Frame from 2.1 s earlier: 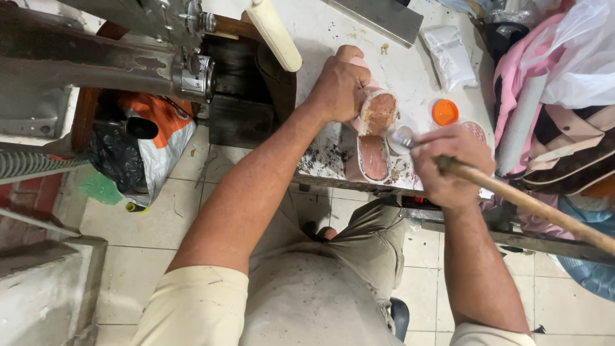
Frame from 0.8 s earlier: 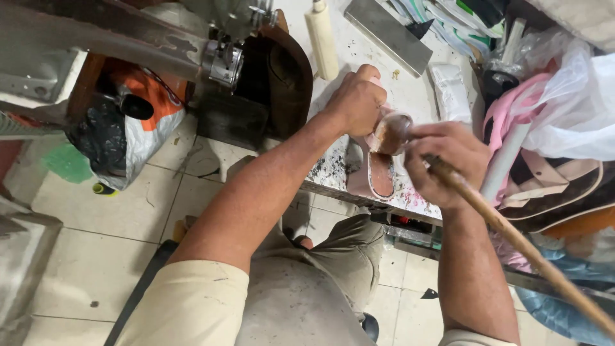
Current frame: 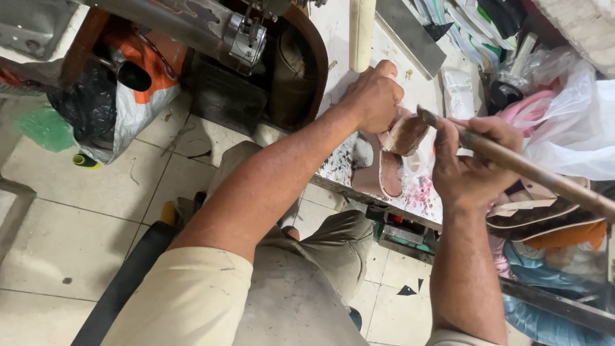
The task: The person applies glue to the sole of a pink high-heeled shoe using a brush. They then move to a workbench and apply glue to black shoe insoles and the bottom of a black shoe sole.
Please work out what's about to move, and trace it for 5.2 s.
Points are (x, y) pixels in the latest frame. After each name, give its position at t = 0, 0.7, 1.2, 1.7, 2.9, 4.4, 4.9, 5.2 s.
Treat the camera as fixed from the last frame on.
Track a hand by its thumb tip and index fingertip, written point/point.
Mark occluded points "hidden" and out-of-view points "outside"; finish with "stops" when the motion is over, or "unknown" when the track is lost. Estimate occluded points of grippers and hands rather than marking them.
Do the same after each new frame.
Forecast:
long wooden-handled brush: (524, 167) (524, 206) (519, 226) (513, 238) (505, 249) (520, 175) (509, 180) (525, 207)
left hand: (392, 113)/(387, 117) (378, 113)/(381, 117) (385, 114)/(378, 115) (373, 117)/(378, 116) (374, 115)/(378, 115) stops
right hand: (438, 122)/(466, 125) (449, 153)/(450, 160) (450, 167)/(453, 171) (437, 182)/(439, 187) (436, 182)/(438, 192) (429, 171)/(428, 163) (449, 163)/(460, 161) (507, 184)/(498, 190)

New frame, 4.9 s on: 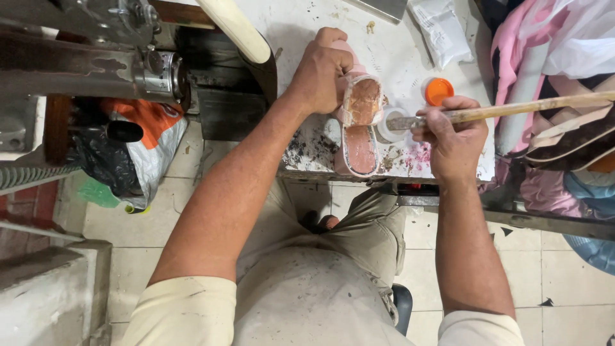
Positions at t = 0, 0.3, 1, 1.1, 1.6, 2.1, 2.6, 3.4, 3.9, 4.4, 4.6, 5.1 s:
long wooden-handled brush: (509, 110) (519, 141) (498, 191) (500, 194) (506, 217) (500, 228) (508, 203) (473, 154) (449, 199) (448, 211) (445, 212) (471, 119)
left hand: (346, 86)/(342, 85) (344, 84)/(340, 84) (354, 79)/(340, 88) (354, 81)/(341, 88) (342, 86)/(338, 88) (340, 85)/(339, 88) (341, 87)/(342, 89) (353, 84)/(347, 85) (366, 77)/(345, 87) (370, 76)/(349, 85) (361, 78)/(344, 86) (341, 85)/(349, 89)
right hand: (432, 112)/(445, 106) (490, 119)/(483, 130) (405, 143)/(416, 144) (408, 144)/(418, 145) (410, 142)/(416, 147) (403, 155)/(407, 160) (415, 136)/(420, 144) (381, 125)/(398, 125) (373, 143)/(374, 146) (366, 147)/(367, 153) (364, 142)/(364, 150) (377, 84)/(396, 78)

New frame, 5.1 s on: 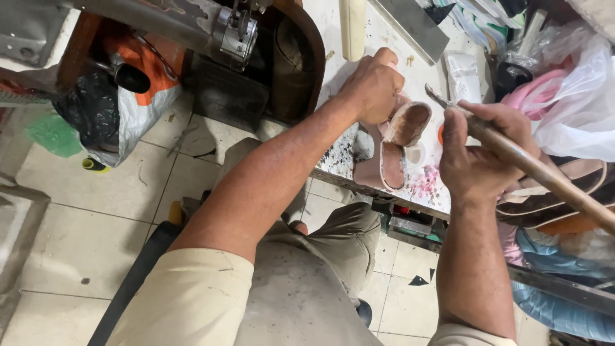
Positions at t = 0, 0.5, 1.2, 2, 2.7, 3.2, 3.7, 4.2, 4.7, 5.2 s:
pink high-heeled sandal with peeled insole: (394, 126) (392, 128) (391, 127) (392, 126) (401, 114) (397, 106) (388, 74) stops
long wooden-handled brush: (527, 163) (508, 190) (516, 175) (531, 214) (448, 153) stops
orange jar lid: (443, 134) (443, 134) (443, 134) (443, 134) (443, 134) (447, 137) (478, 152) (429, 161) (404, 150) (398, 152)
small white glue jar: (415, 156) (415, 156) (415, 156) (415, 156) (415, 156) (415, 156) (415, 156) (415, 156) (398, 152) (401, 159)
left hand: (378, 102)/(387, 108) (390, 103)/(383, 106) (393, 105)/(383, 103) (400, 102)/(385, 102) (407, 69)/(386, 46) (370, 164)/(363, 112) (353, 169)/(346, 142) (387, 173)/(395, 138) (391, 170)/(410, 124) (397, 167)/(409, 138)
right hand: (447, 113)/(467, 113) (430, 161)/(435, 166) (437, 166)/(442, 167) (438, 235)/(446, 232) (443, 182)/(458, 170) (447, 149)/(464, 135) (482, 164)/(498, 142) (434, 177)/(450, 182) (408, 170)/(414, 155) (398, 167)/(410, 154)

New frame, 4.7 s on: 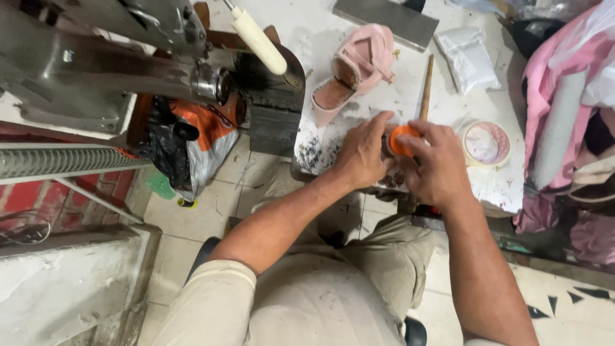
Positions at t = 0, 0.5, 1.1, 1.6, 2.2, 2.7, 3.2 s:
orange jar lid: (405, 140) (396, 144) (376, 227) (394, 221) (398, 211) (380, 218) (353, 227)
small white glue jar: (391, 143) (387, 148) (369, 236) (389, 230) (382, 213) (347, 230) (340, 226)
left hand: (390, 162)/(392, 112) (385, 157)/(388, 126) (377, 266)/(420, 205) (404, 263)/(415, 159) (398, 228)/(394, 178) (341, 260)/(394, 202) (332, 257)/(373, 189)
right hand: (401, 158)/(399, 142) (385, 156)/(393, 141) (386, 236)/(374, 213) (395, 232)/(396, 209) (390, 227)/(397, 206) (380, 193)/(388, 195) (347, 237)/(350, 236)

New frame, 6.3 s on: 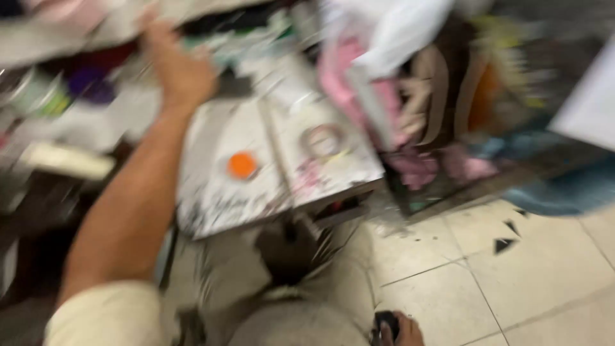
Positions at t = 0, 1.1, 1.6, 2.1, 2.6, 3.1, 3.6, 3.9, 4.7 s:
long wooden-handled brush: (276, 156) (276, 156) (271, 152) (470, 185) hidden hidden hidden hidden outside
orange jar lid: (241, 164) (244, 168) (231, 160) (235, 154) (323, 179) outside outside outside hidden
small white glue jar: (244, 170) (241, 173) (229, 169) (233, 163) (355, 93) outside outside outside hidden
left hand: (198, 48)/(175, 18) (251, 181)/(234, 158) (248, 172)/(221, 148) (247, 172)/(235, 148) (321, 206)/(316, 160) outside outside outside outside
right hand: (383, 324)/(397, 309) (249, 180)/(249, 159) (291, 186)/(291, 166) (349, 197)/(351, 210) unknown

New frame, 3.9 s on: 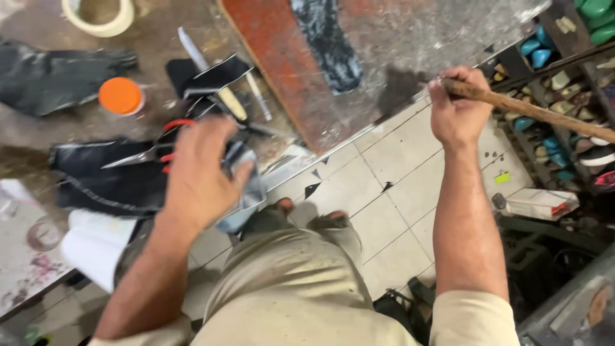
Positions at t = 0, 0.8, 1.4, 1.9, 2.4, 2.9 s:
long wooden-handled brush: (529, 111) outside outside outside outside outside
left hand: (246, 163)/(232, 126) (373, 133)/(373, 108) (366, 131)/(368, 109) (367, 125)/(367, 108) (397, 109)/(371, 107) (395, 108)/(375, 104)
right hand: (438, 82)/(449, 80) (542, 4)/(540, 9) (515, 16)/(520, 11) outside outside (525, 17)/(517, 12)

